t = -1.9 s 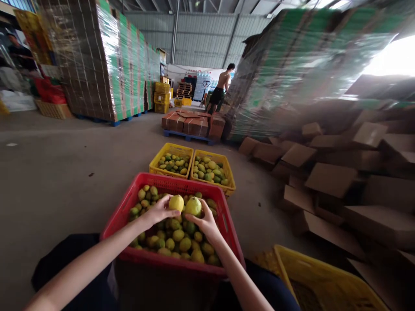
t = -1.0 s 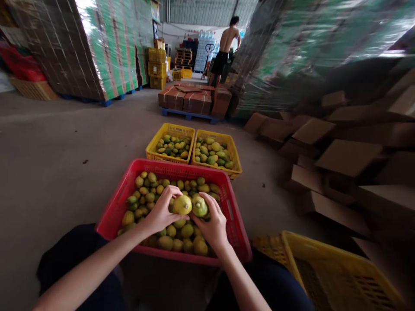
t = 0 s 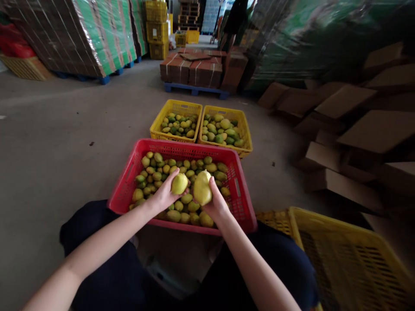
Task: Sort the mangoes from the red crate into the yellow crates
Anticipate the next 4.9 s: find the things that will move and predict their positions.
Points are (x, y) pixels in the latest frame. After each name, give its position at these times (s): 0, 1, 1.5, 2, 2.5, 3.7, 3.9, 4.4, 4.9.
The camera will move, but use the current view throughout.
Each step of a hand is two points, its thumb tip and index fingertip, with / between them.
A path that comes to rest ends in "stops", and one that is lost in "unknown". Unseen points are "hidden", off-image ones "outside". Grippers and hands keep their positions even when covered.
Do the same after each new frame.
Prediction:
small yellow mango: (180, 183) (167, 182) (179, 177) (183, 175) (186, 177) (175, 178) (176, 180) stops
large yellow-green mango: (202, 187) (198, 191) (202, 184) (204, 178) (204, 181) (204, 188) (202, 187) stops
left hand: (179, 171)/(183, 178) (167, 172)/(174, 176) (173, 170)/(184, 174) (192, 181)/(187, 168) (194, 186)/(192, 171) (175, 168)/(180, 173) (173, 170)/(182, 172) (174, 169)/(182, 172) (173, 172)/(180, 174)
right hand: (207, 174)/(198, 178) (201, 178)/(195, 181) (207, 175)/(198, 179) (197, 180)/(208, 170) (197, 185)/(205, 175) (207, 175)/(200, 177) (206, 176)/(197, 176) stops

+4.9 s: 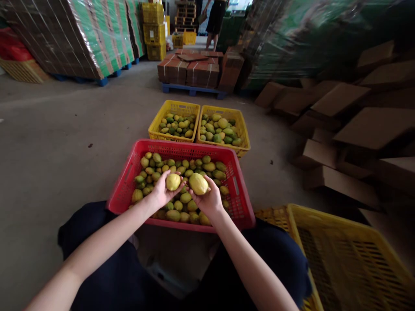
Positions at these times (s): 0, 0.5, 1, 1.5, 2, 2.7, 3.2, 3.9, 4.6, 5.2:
small yellow mango: (172, 181) (176, 181) (182, 173) (182, 174) (183, 173) (182, 174) (176, 179) (173, 182) (174, 182) (181, 260)
large yellow-green mango: (198, 184) (199, 186) (202, 174) (200, 176) (199, 176) (203, 179) (201, 184) (202, 186) (198, 188) (220, 179)
left hand: (171, 172)/(178, 173) (173, 174)/(181, 176) (189, 182)/(185, 166) (188, 183)/(188, 167) (186, 183)/(187, 168) (187, 181)/(177, 165) (174, 169)/(183, 170) (174, 171)/(178, 172) (174, 171)/(179, 172) (194, 253)/(191, 260)
right hand: (202, 176)/(196, 176) (203, 176)/(196, 179) (194, 180)/(205, 167) (193, 181)/(202, 169) (191, 182)/(202, 168) (202, 174)/(205, 171) (207, 171)/(199, 174) (208, 172)/(197, 174) (202, 174)/(193, 176) (226, 168)/(219, 166)

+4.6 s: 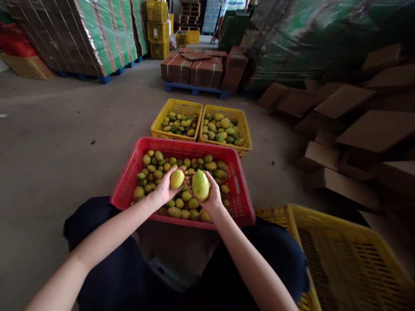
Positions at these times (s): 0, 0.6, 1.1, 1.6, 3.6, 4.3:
small yellow mango: (177, 179) (182, 255) hidden hidden hidden hidden
large yellow-green mango: (200, 185) (222, 177) (214, 181) (208, 187) hidden hidden
left hand: (177, 168)/(182, 169) (195, 249)/(192, 255) (176, 151)/(174, 149) (165, 204)/(167, 208) (178, 182)/(173, 178) (171, 182)/(173, 179)
right hand: (204, 172)/(196, 173) (228, 167)/(221, 164) (219, 169)/(213, 170) (213, 174)/(207, 173) (213, 170)/(211, 171) (227, 168)/(223, 169)

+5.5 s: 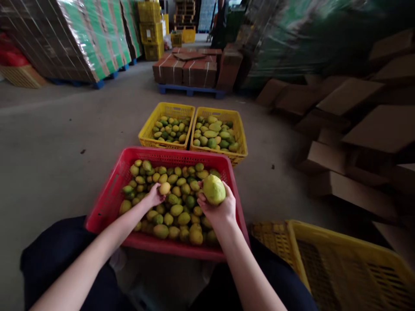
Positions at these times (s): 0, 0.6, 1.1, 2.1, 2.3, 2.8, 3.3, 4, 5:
round yellow mango: (165, 188) (166, 197) (157, 200) (153, 209) (152, 206) (153, 206) (158, 203) (163, 204) (158, 196)
large green mango: (214, 189) (192, 205) (186, 203) (179, 209) (179, 208) (178, 210) (177, 207) (179, 209) (178, 198)
left hand: (163, 185)/(168, 188) (165, 204)/(168, 187) (164, 209)/(158, 192) (161, 217)/(156, 197) (160, 215)/(155, 195) (160, 217)/(158, 196) (159, 200)/(166, 191) (159, 193)/(169, 198) (160, 204)/(161, 187)
right hand: (220, 181)/(210, 180) (193, 204)/(194, 192) (180, 205)/(187, 194) (172, 213)/(171, 200) (171, 212)/(169, 200) (169, 215)/(174, 196) (171, 205)/(177, 191) (181, 195)/(176, 202) (170, 207)/(181, 188)

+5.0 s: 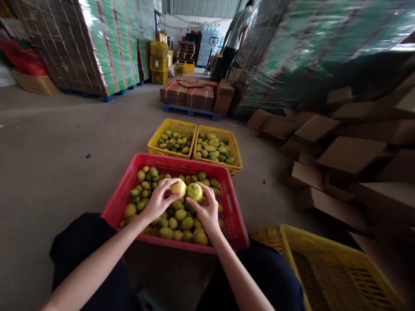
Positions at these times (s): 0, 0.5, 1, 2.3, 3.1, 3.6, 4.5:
round yellow mango: (178, 188) (170, 198) (170, 198) (167, 197) (167, 197) (170, 193) (177, 216)
large green mango: (195, 192) (194, 199) (193, 204) (192, 199) (194, 203) (193, 201) (209, 196)
left hand: (180, 195)/(181, 181) (172, 185)/(175, 189) (171, 187)/(174, 190) (164, 188)/(167, 182) (166, 181)/(172, 188) (169, 183)/(178, 182) (183, 203)/(188, 207)
right hand: (188, 198)/(196, 184) (200, 187)/(193, 193) (196, 191)/(192, 195) (197, 185)/(193, 184) (203, 186)/(192, 191) (197, 191)/(190, 185) (214, 189)/(211, 183)

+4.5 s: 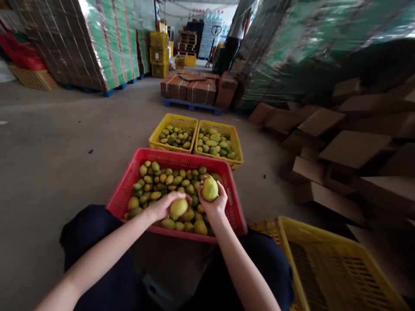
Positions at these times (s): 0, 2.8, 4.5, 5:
large mottled green mango: hidden hidden (206, 181) (195, 184)
left hand: (184, 195)/(189, 199) (172, 203)/(174, 192) unknown
right hand: (215, 182)/(212, 176) (220, 175)/(221, 173) (207, 174)/(204, 173) (192, 179)/(192, 177)

